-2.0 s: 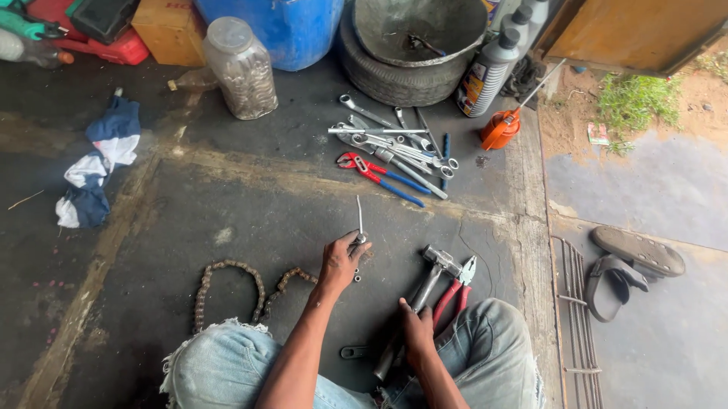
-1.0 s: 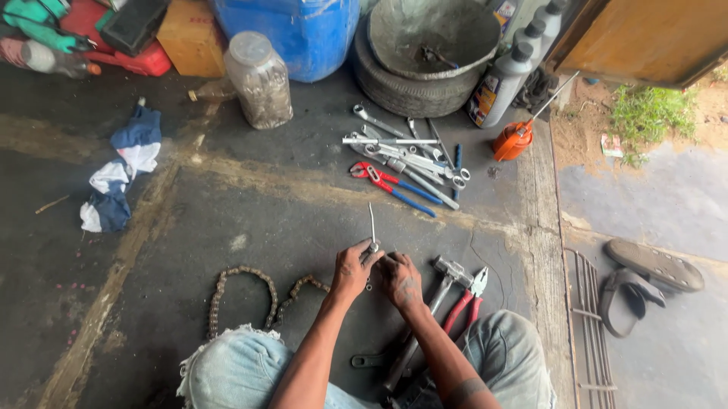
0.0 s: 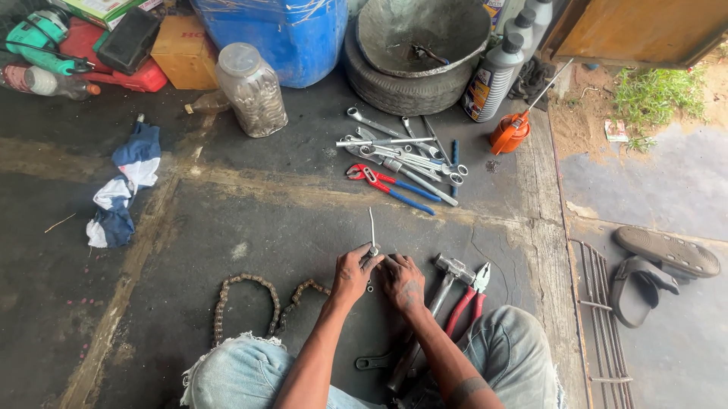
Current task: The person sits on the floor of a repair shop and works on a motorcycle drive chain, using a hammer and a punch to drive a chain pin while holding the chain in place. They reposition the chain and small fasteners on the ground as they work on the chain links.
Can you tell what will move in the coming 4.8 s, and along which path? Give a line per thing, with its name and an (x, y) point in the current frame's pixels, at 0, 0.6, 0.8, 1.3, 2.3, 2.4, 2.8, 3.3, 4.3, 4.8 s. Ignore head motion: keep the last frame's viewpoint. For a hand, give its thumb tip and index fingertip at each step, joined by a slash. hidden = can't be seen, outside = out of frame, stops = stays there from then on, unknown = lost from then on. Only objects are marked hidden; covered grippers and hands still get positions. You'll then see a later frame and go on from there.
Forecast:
steel hammer: (436, 301) (436, 301) (436, 301) (437, 294) (418, 287) (405, 286) (388, 293) (399, 284) (443, 306) (429, 318)
metal punch with thin rod handle: (373, 245) (373, 247) (374, 247) (374, 247) (377, 246) (378, 246) (374, 245) (377, 249) (341, 249) (326, 247)
left hand: (383, 255)/(375, 252) (381, 256)/(375, 248) (382, 257)/(375, 249) (381, 259)/(374, 252) (384, 258)/(372, 246) (383, 257)/(373, 247) (380, 258)/(375, 249) (382, 261)/(372, 255) (347, 256)/(342, 259) (354, 266)/(362, 260)
right hand: (381, 269)/(383, 260) (380, 269)/(382, 259) (380, 269)/(382, 259) (419, 281)/(447, 269) (407, 312)/(422, 294) (398, 314)/(419, 282) (388, 320)/(411, 278) (406, 317)/(422, 281) (428, 313)/(443, 297) (407, 325)/(424, 297)

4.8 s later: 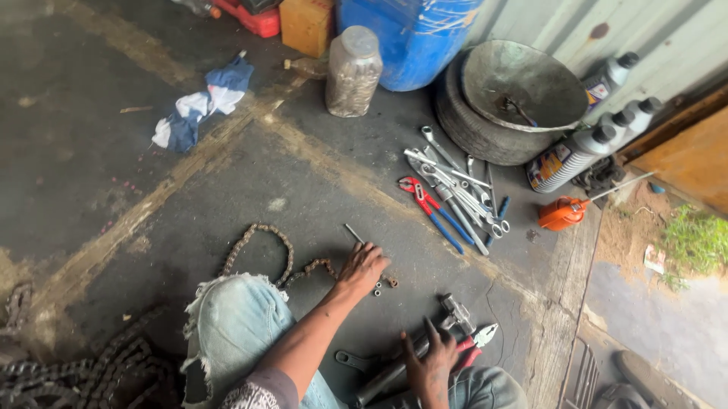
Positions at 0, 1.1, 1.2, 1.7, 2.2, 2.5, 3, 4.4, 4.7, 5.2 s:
steel hammer: (430, 339) (442, 326) stops
metal punch with thin rod handle: (357, 236) (361, 238) (361, 238) (361, 238) (378, 247) (393, 247) (391, 251) (406, 258) (408, 258) (412, 264)
left hand: (375, 263)/(384, 261) (386, 277)/(388, 278) (387, 278)/(388, 278) (390, 266)/(388, 251) (378, 254)/(379, 238) (396, 246)/(392, 234) (396, 251)/(386, 244) (412, 269)/(409, 264) (414, 270)/(410, 266) (413, 276)/(410, 261)
right hand: (404, 337)/(429, 318) (404, 289)/(407, 282) stops

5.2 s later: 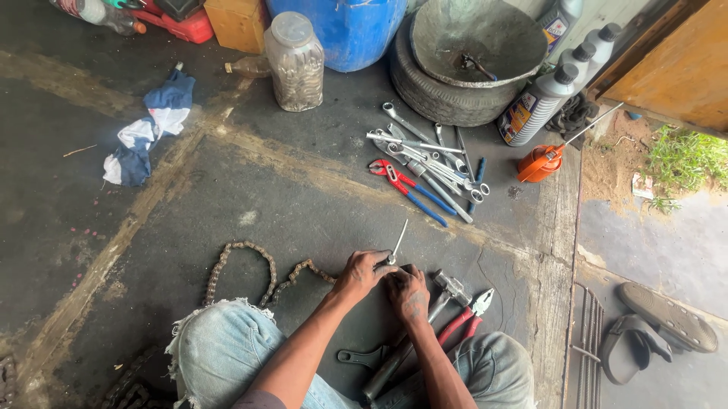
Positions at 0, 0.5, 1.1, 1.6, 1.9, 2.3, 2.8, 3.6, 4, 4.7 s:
steel hammer: (436, 309) (429, 317) (446, 318) (430, 300) (415, 296) (409, 295) (406, 300) (438, 309) (444, 317) (437, 317)
right hand: (390, 279)/(393, 269) (411, 297)/(441, 281) (452, 309)/(441, 313) (419, 332)/(441, 310) (403, 334)/(431, 302) (400, 333)/(425, 300) (397, 335)/(423, 302) (423, 335)/(447, 313) (434, 333)/(453, 315) (425, 325)/(439, 314)

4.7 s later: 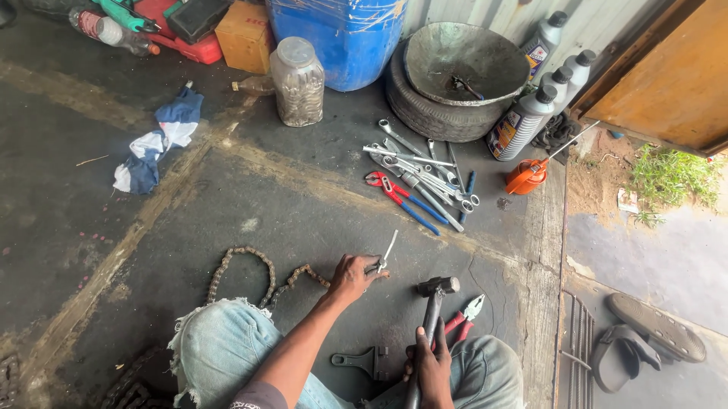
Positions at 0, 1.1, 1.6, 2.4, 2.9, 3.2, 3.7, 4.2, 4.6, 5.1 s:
steel hammer: (430, 322) (431, 293) (410, 307) (410, 300) (442, 321) (431, 322) stops
metal punch with thin rod handle: (382, 261) (387, 267) (379, 265) (387, 270) (386, 265) (379, 248) (355, 240) stops
small steel nut: hidden hidden hidden hidden hidden hidden (362, 290) (375, 288) (380, 283) (381, 280)
left hand: (386, 274)/(379, 262) (386, 277)/(382, 266) (382, 279)/(376, 268) (385, 278)/(382, 262) (390, 276)/(379, 269) (389, 258)/(377, 260) (353, 256)/(350, 242) (371, 274)/(372, 271) (368, 266)/(372, 255) (373, 266)/(375, 259)
right hand: (419, 329)/(433, 320) (406, 336)/(437, 303) (397, 347)/(421, 311) (395, 334)/(423, 298) (432, 327)/(427, 323) (412, 329)/(435, 318) (366, 299)/(372, 286) (374, 292)/(379, 288) (379, 285)/(384, 281) (379, 281)/(386, 276)

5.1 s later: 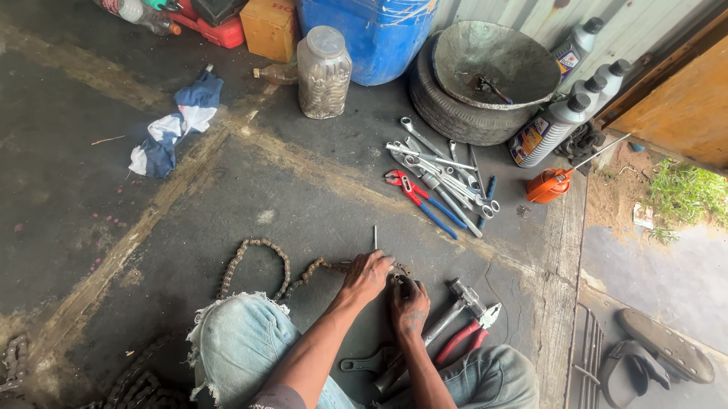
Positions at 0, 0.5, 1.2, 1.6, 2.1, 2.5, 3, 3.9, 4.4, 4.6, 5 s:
metal punch with thin rod handle: (375, 240) (375, 240) (375, 240) (377, 251) (385, 254) (390, 241) (407, 252) (409, 256) stops
left hand: (389, 265)/(390, 258) (388, 268)/(390, 263) (386, 273)/(388, 270) (382, 262)/(373, 252) (372, 258)/(373, 260) (394, 250)/(389, 242) (411, 262)/(406, 256) (410, 266)/(405, 251) stops
right hand: (395, 280)/(401, 276) (402, 282)/(412, 274) (406, 282)/(409, 273) stops

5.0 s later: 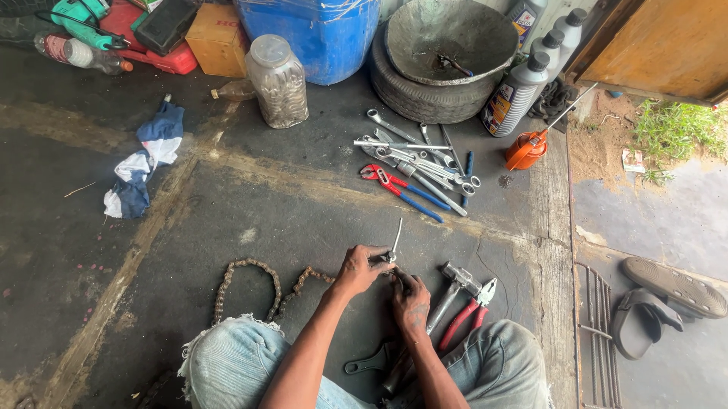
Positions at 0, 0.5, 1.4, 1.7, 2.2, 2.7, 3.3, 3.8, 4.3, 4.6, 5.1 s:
steel hammer: (439, 310) (439, 310) (438, 306) (445, 308) (442, 275) (422, 282) (419, 294) (408, 295) (401, 290) (393, 295) (433, 288)
right hand: (395, 277)/(397, 267) (394, 276)/(397, 273) (421, 306)/(430, 309) (442, 299)/(437, 303) (425, 306)/(450, 282) (411, 316)/(444, 287) (412, 323)/(440, 292) (401, 327)/(428, 293) (397, 326)/(421, 290) (396, 327)/(414, 291) (421, 292)/(426, 288)

